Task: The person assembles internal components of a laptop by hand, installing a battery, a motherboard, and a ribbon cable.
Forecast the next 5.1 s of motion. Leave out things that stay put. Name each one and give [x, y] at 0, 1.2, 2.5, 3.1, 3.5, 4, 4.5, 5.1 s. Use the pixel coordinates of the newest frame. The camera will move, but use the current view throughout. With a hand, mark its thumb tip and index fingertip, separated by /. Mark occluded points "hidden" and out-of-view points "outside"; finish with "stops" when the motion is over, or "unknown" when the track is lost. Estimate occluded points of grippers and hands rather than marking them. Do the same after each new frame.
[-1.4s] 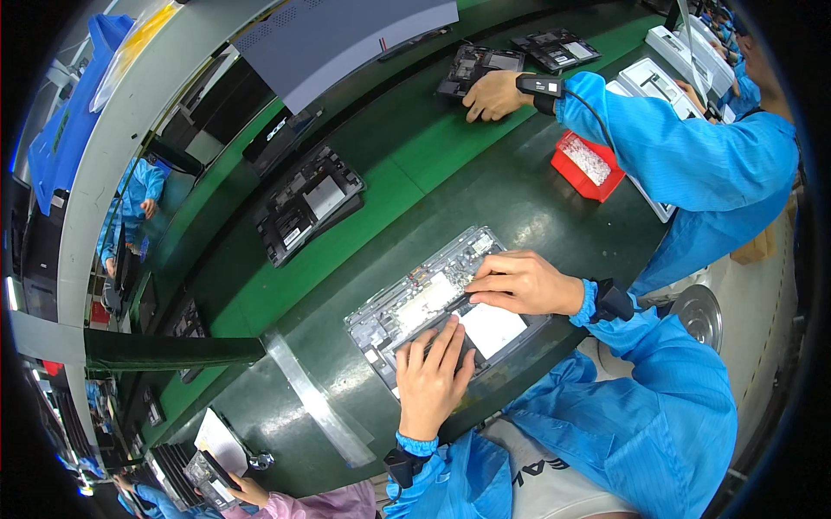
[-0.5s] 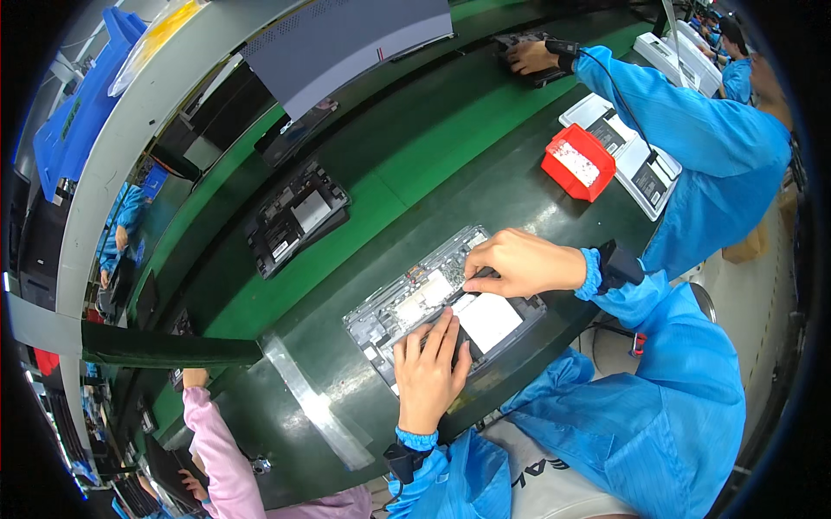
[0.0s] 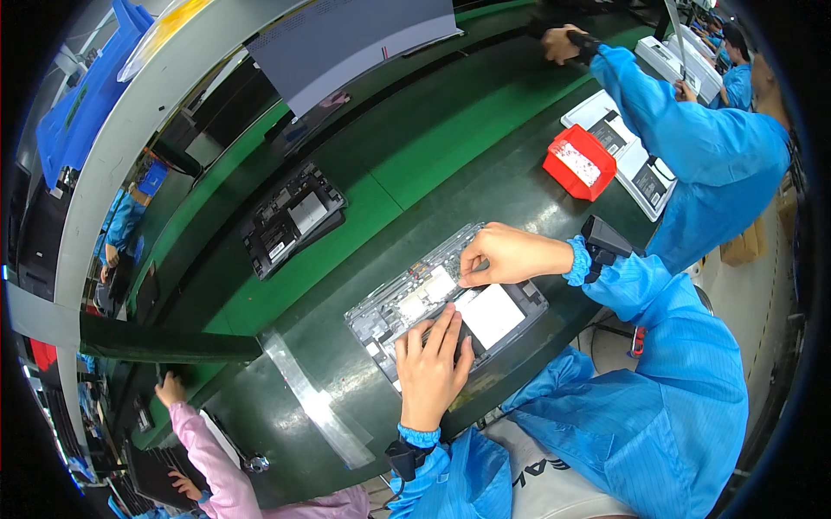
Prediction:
black tweezers: [478, 266] [475, 260] [467, 320] [507, 398] [502, 381] [538, 374] [512, 312] [525, 305]
small piece of yellow tape: hidden hidden hidden hidden hidden [480, 384] [465, 329] [465, 327]
left hand: [461, 342]/[456, 316] [460, 341]/[455, 317] [457, 352]/[458, 319] [483, 419]/[477, 404] [487, 413]/[478, 392] [478, 415]/[479, 395] [474, 377]/[470, 344] [485, 364]/[474, 341]
right hand: [465, 285]/[470, 276] [463, 276]/[464, 265] [476, 312]/[452, 301] [499, 411]/[495, 399] [491, 388]/[489, 379] [518, 390]/[517, 371] [500, 329]/[499, 312] [510, 323]/[511, 309]

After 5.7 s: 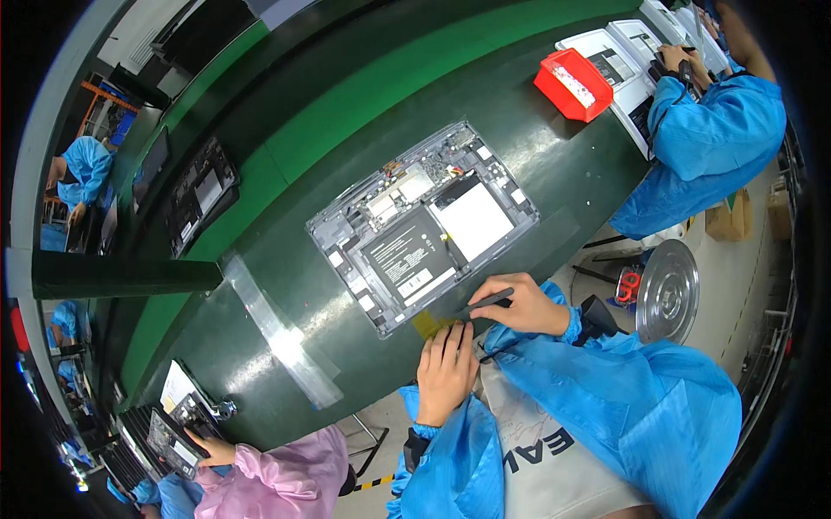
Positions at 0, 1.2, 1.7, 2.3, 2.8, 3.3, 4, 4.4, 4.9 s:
black tweezers: [486, 302] [485, 323] [521, 125] [446, 121] [466, 131] [514, 182] [463, 94] [432, 51] [436, 185]
open laptop chassis with battery: [423, 226] [423, 226] [423, 226] [423, 226] [423, 226] [423, 226] [379, 68] [332, 25] [332, 25]
small piece of yellow tape: hidden hidden [495, 171] [449, 177] [450, 177] [450, 177] hidden hidden hidden
left hand: [469, 352]/[467, 325] [468, 349]/[466, 330] [470, 268]/[461, 227] [464, 217]/[466, 186] [464, 217]/[459, 178] [415, 192]/[382, 156] [404, 261]/[397, 237] [432, 242]/[421, 217] [434, 245]/[424, 218]
right hand: [474, 313]/[474, 301] [473, 330]/[470, 320] [513, 140]/[513, 80] [447, 133]/[446, 77] [444, 141]/[440, 80] [502, 190]/[497, 174] [430, 47]/[430, 43] [419, 56]/[415, 73] [458, 184]/[453, 167]

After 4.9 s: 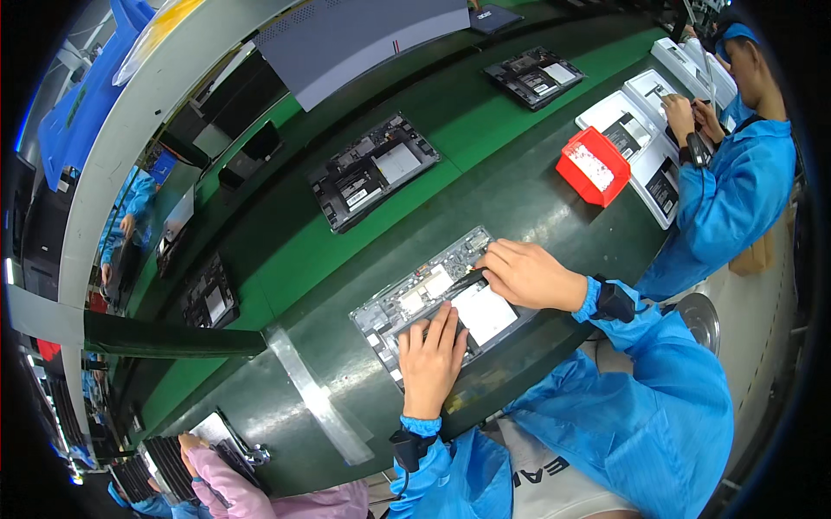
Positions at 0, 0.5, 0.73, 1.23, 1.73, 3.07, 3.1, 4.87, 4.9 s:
black tweezers: [465, 282] [457, 293] [457, 293] [456, 293] [475, 275] [472, 271] [472, 271] [499, 413] [501, 407]
left hand: [462, 335]/[454, 312] [462, 336]/[454, 314] [462, 337]/[454, 314] [460, 337]/[453, 314] [457, 332]/[452, 311] [454, 330]/[451, 310] [453, 329]/[451, 311] [476, 421]/[476, 408] [476, 419]/[473, 405]
right hand: [485, 280]/[480, 265] [481, 291]/[469, 279] [481, 293]/[470, 282] [479, 294]/[472, 281] [467, 281]/[476, 273] [457, 282]/[469, 275] [456, 283]/[468, 275] [492, 426]/[489, 414] [491, 421]/[488, 409]

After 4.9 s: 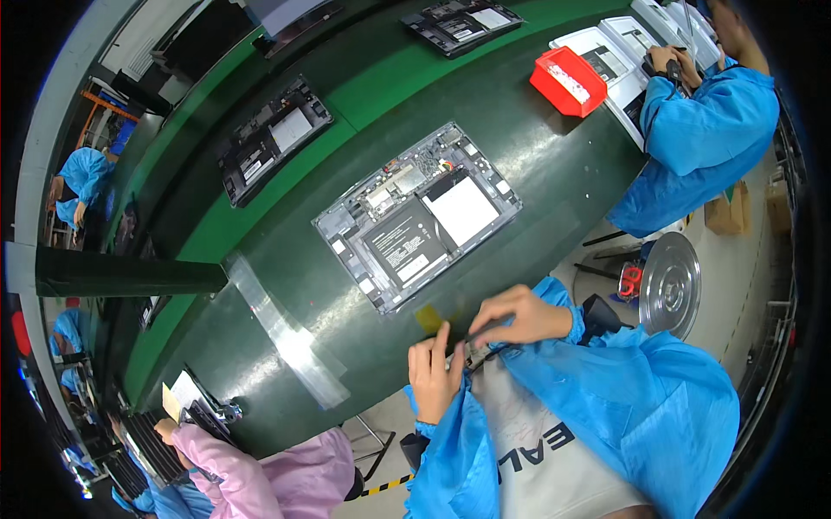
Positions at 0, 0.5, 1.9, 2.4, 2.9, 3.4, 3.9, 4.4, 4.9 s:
black tweezers: [488, 328] [465, 297] [483, 202] [492, 283] [470, 299] [529, 258] [523, 170] [452, 116] [431, 125]
small piece of yellow tape: hidden [428, 312] hidden [437, 227] stops
small piece of yellow tape: hidden hidden hidden hidden [428, 316] [472, 288] [501, 217] [444, 169] [445, 176]
left hand: [460, 348]/[456, 329] [460, 339]/[449, 316] [449, 268]/[441, 239] [466, 343]/[460, 314] [474, 344]/[462, 315] [468, 343]/[459, 313] [438, 270]/[436, 233] [456, 200]/[436, 164] [461, 209]/[460, 179]
right hand: [479, 346]/[473, 332] [455, 309]/[451, 294] [475, 217]/[472, 204] [481, 293]/[481, 283] [461, 310]/[458, 298] [515, 283]/[515, 261] [524, 175]/[516, 122] [451, 122]/[454, 73] [431, 138]/[422, 80]

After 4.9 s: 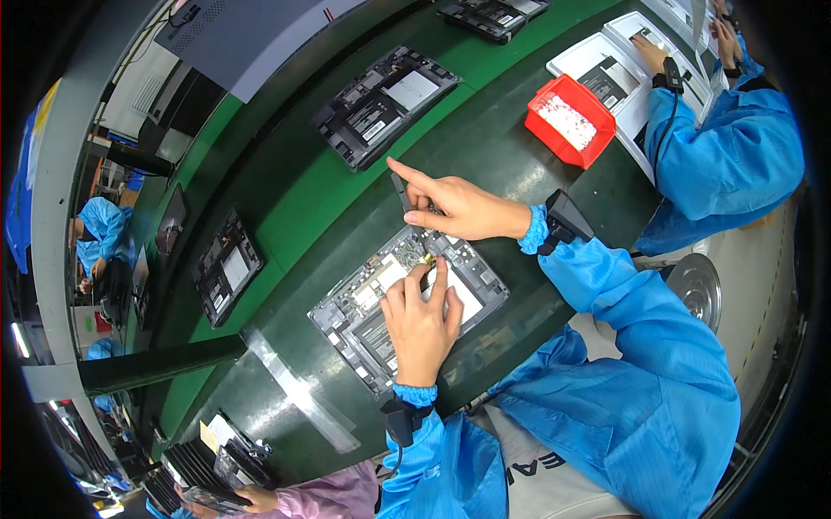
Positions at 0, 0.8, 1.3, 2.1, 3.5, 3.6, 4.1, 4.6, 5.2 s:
black tweezers: [406, 208] hidden hidden hidden [460, 243] [455, 245] [446, 252] [447, 247] [461, 225]
open laptop chassis with battery: [408, 305] [412, 284] [293, 197] [282, 212] stops
open laptop chassis with battery: [386, 106] [386, 106] [386, 106] [384, 80] [463, 51] stops
left hand: [447, 293]/[443, 263] [387, 366]/[351, 341] [373, 357]/[356, 340] [404, 334]/[368, 314] [450, 296]/[442, 275] [450, 297]/[443, 274] [451, 296]/[444, 273] [453, 296]/[446, 272] [455, 289]/[449, 265]
right hand: [409, 221]/[391, 155] [484, 271]/[476, 233] [327, 149]/[336, 134] [410, 39]/[430, 27] [479, 251]/[475, 235] [474, 251]/[469, 237] [469, 251]/[463, 241] [469, 249]/[462, 239] [468, 235]/[476, 225]

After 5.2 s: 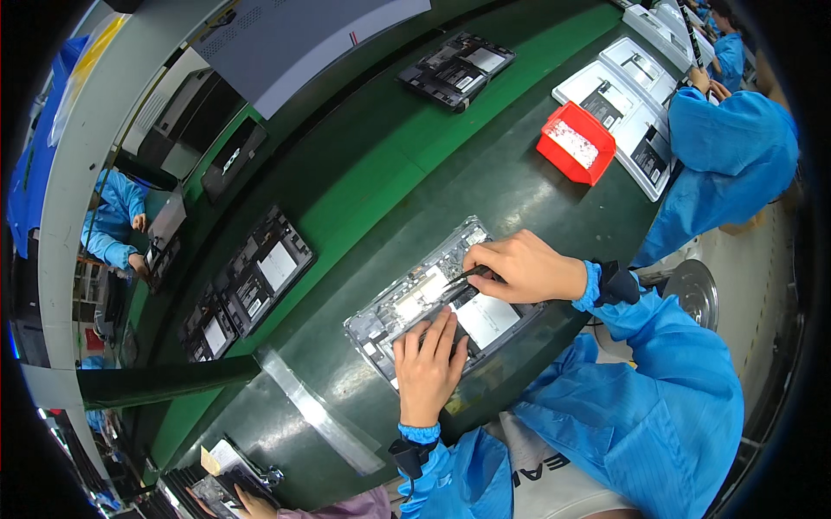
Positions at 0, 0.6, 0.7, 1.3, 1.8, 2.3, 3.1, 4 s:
black tweezers: [465, 275] [481, 255] [482, 254] [487, 247] [453, 247] [493, 274] [556, 348] [526, 353]
left hand: [459, 342]/[452, 318] [467, 328]/[460, 306] [469, 326]/[463, 303] [472, 317]/[469, 295] [476, 310]/[472, 288] [474, 306]/[479, 276] [517, 372]/[523, 358] [515, 382]/[506, 365]
right hand: [473, 286]/[481, 274] [468, 276]/[480, 266] [469, 274]/[482, 264] [474, 267]/[482, 258] [467, 268]/[463, 241] [494, 271]/[474, 262] [557, 363]/[546, 350] [515, 362]/[507, 350]

